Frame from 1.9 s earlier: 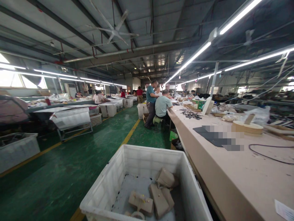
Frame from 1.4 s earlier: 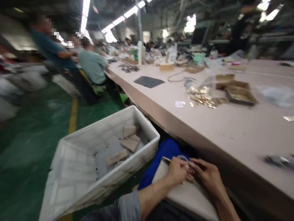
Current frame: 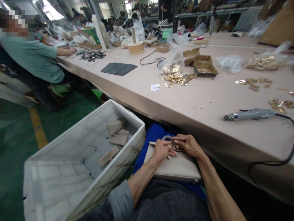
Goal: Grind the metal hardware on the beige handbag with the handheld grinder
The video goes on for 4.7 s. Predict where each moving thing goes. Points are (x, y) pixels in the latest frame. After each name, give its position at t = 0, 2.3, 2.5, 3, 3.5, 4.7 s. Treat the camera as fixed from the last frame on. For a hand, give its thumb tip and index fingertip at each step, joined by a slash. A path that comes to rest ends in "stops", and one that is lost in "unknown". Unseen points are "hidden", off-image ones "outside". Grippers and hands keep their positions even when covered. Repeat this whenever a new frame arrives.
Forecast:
beige handbag with gold clasp: (174, 162) (164, 159) (172, 163) (171, 163) (172, 160) (173, 153)
grey corded handheld grinder: (250, 114) (250, 114) (250, 114) (250, 114) (266, 106) hidden
left hand: (175, 147)/(178, 147) (170, 140)/(169, 148) (175, 144)/(174, 150) (175, 145)/(174, 150) (176, 143)/(175, 150) (177, 141)/(176, 146)
right hand: (175, 141)/(171, 139) (167, 138)/(164, 130) (226, 124)/(228, 118) (239, 109)/(279, 114) (254, 101)/(259, 96) unknown

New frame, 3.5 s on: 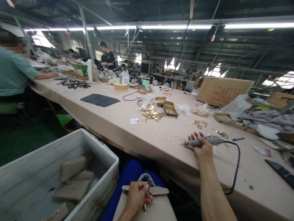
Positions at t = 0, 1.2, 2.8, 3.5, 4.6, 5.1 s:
beige handbag with gold clasp: (147, 206) (149, 195) (149, 196) (148, 199) (149, 199) (148, 202)
grey corded handheld grinder: (204, 141) hidden hidden (201, 134) (202, 134) (204, 136)

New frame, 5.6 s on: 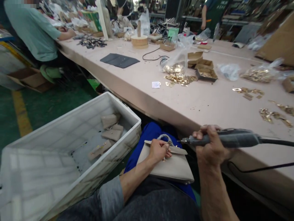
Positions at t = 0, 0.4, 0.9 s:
grey corded handheld grinder: (232, 122) (200, 138) (194, 136)

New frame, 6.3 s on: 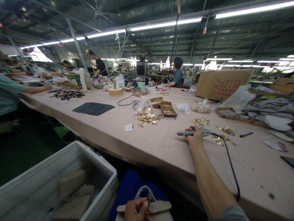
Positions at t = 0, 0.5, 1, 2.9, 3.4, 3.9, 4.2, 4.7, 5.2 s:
beige handbag with gold clasp: hidden (146, 214) (146, 217) hidden hidden hidden outside outside outside
grey corded handheld grinder: (195, 133) (195, 132) (194, 133) (202, 142) (194, 157) (182, 177) (173, 194) (163, 193) (151, 196)
right hand: (196, 123)/(195, 127) (197, 123)/(195, 127) (193, 123)/(195, 129) (198, 131)/(202, 134) unknown

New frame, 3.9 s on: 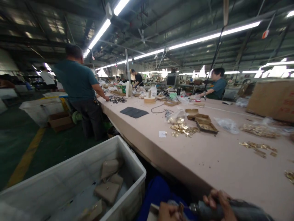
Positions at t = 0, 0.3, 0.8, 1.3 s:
grey corded handheld grinder: (234, 198) (223, 210) (208, 204) (194, 202)

